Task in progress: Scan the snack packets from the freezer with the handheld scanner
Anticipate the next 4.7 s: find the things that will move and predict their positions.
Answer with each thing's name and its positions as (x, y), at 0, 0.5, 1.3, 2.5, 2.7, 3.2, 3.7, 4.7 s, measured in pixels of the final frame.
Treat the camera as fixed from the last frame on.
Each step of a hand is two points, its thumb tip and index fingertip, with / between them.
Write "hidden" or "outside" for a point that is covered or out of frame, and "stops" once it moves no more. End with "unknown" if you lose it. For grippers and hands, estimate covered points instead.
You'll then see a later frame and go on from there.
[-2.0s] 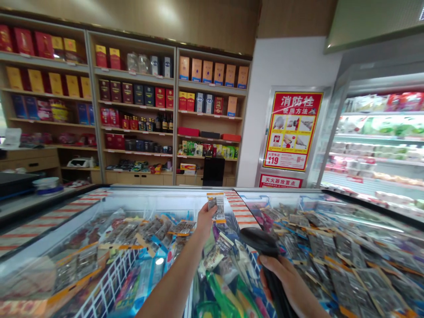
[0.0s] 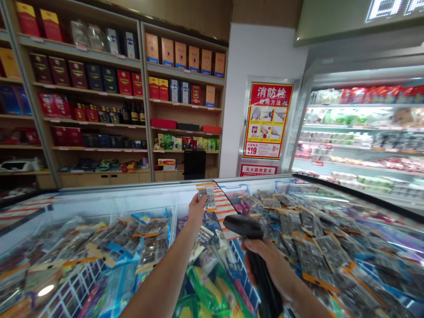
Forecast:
black and yellow barcode scanner: (254, 250) (271, 241) hidden (291, 249) (257, 254) (261, 268) (259, 267) (276, 264)
orange-edged snack packet: (206, 196) (206, 201) (170, 234) stops
orange-edged snack packet: hidden hidden hidden (225, 204) (209, 205) stops
left hand: (208, 195)/(206, 192) (207, 196)/(205, 195) (167, 213)/(167, 203) (219, 200)/(216, 199) (208, 201)/(204, 200) (209, 200)/(205, 199) (209, 200)/(204, 198) (207, 199)/(203, 196)
right hand: (247, 241)/(245, 254) (261, 227)/(262, 243) unknown

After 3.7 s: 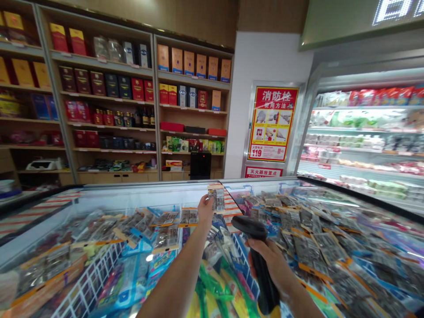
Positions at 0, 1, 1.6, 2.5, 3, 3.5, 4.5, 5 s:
black and yellow barcode scanner: (258, 253) (273, 250) (325, 251) (379, 276) (302, 255) (250, 250) (251, 257) (279, 247)
orange-edged snack packet: (216, 199) (214, 200) (188, 216) (188, 219) stops
orange-edged snack packet: hidden hidden hidden (300, 240) (231, 200) (212, 198) (213, 197) (210, 199)
left hand: (215, 197)/(211, 195) (213, 196)/(209, 193) (181, 210)/(184, 202) (307, 253)/(297, 243) (229, 200)/(227, 200) (211, 197)/(211, 197) (213, 196)/(211, 195) (208, 197)/(205, 195)
right hand: (250, 239)/(246, 250) (263, 234)/(263, 251) (311, 232)/(313, 246) (362, 251)/(353, 255) (290, 233)/(288, 246) (240, 237)/(242, 256) (241, 239)/(240, 257) (268, 229)/(270, 245)

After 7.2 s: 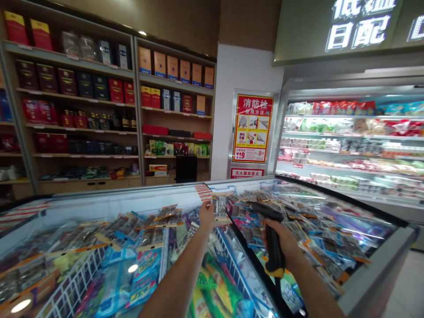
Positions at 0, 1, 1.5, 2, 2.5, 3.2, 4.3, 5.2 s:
black and yellow barcode scanner: (272, 234) (230, 245) (230, 247) (245, 241) (273, 241) (322, 248) (228, 242) (233, 245)
orange-edged snack packet: hidden hidden (197, 200) (196, 204) (174, 209) (172, 204) stops
right hand: (264, 219)/(262, 226) (222, 234)/(223, 248) (222, 237)/(221, 253) (238, 226)/(239, 239) (265, 227)/(263, 239) (310, 231)/(314, 241) (220, 229)/(218, 236) (224, 231)/(224, 244)

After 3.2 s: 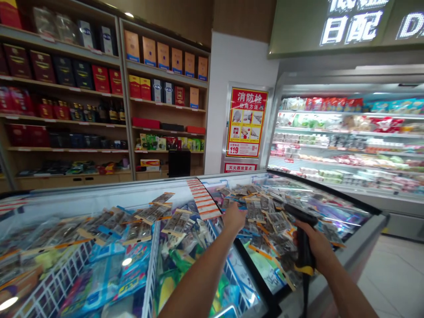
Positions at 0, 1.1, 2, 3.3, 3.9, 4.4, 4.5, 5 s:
black and yellow barcode scanner: (303, 236) (214, 233) (218, 236) (292, 233) (296, 234) (264, 228) (247, 228) (221, 233)
orange-edged snack packet: hidden (190, 192) (191, 193) (163, 198) (164, 208) stops
blue-edged snack packet: hidden hidden hidden hidden hidden (212, 201) (200, 197) (190, 193)
left hand: (245, 210)/(240, 206) (186, 195)/(186, 192) (186, 195)/(186, 192) (169, 201)/(167, 192) (260, 225)/(250, 215) (208, 198)/(208, 196) (197, 195)/(196, 193) (186, 192)/(184, 190)
right hand: (293, 221)/(296, 230) (206, 221)/(205, 228) (210, 222)/(210, 235) (284, 217)/(284, 222) (288, 218)/(286, 224) (257, 213)/(255, 219) (241, 213)/(238, 219) (214, 221)/(212, 230)

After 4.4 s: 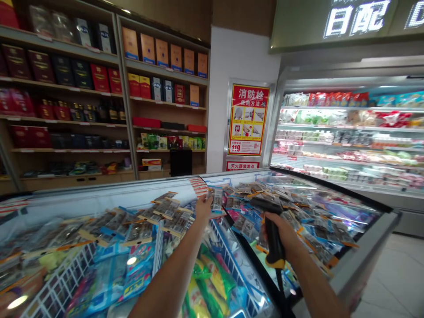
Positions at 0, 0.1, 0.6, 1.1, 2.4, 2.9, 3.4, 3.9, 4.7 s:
black and yellow barcode scanner: (272, 228) (254, 227) (227, 233) (225, 237) (281, 223) (292, 229) (293, 232) (239, 227) (227, 237)
blue-edged snack packet: (215, 200) (202, 196) (192, 192) (193, 193) (175, 193) (172, 208) stops
left hand: (212, 197)/(212, 195) (200, 194)/(199, 192) (189, 191)/(187, 189) (189, 191)/(188, 189) (172, 196)/(169, 190) (219, 204)/(214, 197) (244, 219)/(241, 213) unknown
right hand: (264, 212)/(261, 218) (248, 212)/(244, 219) (220, 221)/(218, 230) (217, 224)/(215, 234) (273, 208)/(273, 214) (284, 214)/(284, 219) (286, 217)/(287, 224) (233, 214)/(231, 221) (220, 225)/(218, 234)

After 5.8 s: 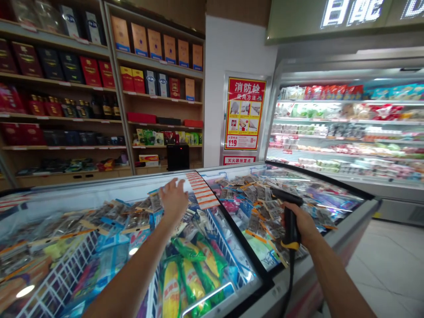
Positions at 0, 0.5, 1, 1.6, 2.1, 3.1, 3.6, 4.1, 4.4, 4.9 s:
black and yellow barcode scanner: (290, 216) (292, 220) (261, 218) (228, 222) (228, 219) (266, 208) (286, 210) (276, 207) (274, 210) (224, 213)
orange-edged snack packet: hidden hidden (218, 193) (193, 184) (193, 184) (171, 184) (151, 198) stops
blue-edged snack packet: hidden hidden hidden hidden hidden hidden hidden hidden (224, 186) (190, 184)
right hand: (283, 203)/(282, 207) (285, 207)/(282, 210) (254, 204)/(253, 212) (220, 208)/(218, 216) (221, 206)/(219, 214) (260, 194)/(261, 200) (279, 196)/(279, 202) (271, 195)/(270, 200) (268, 196)/(268, 202) (220, 200)/(218, 208)

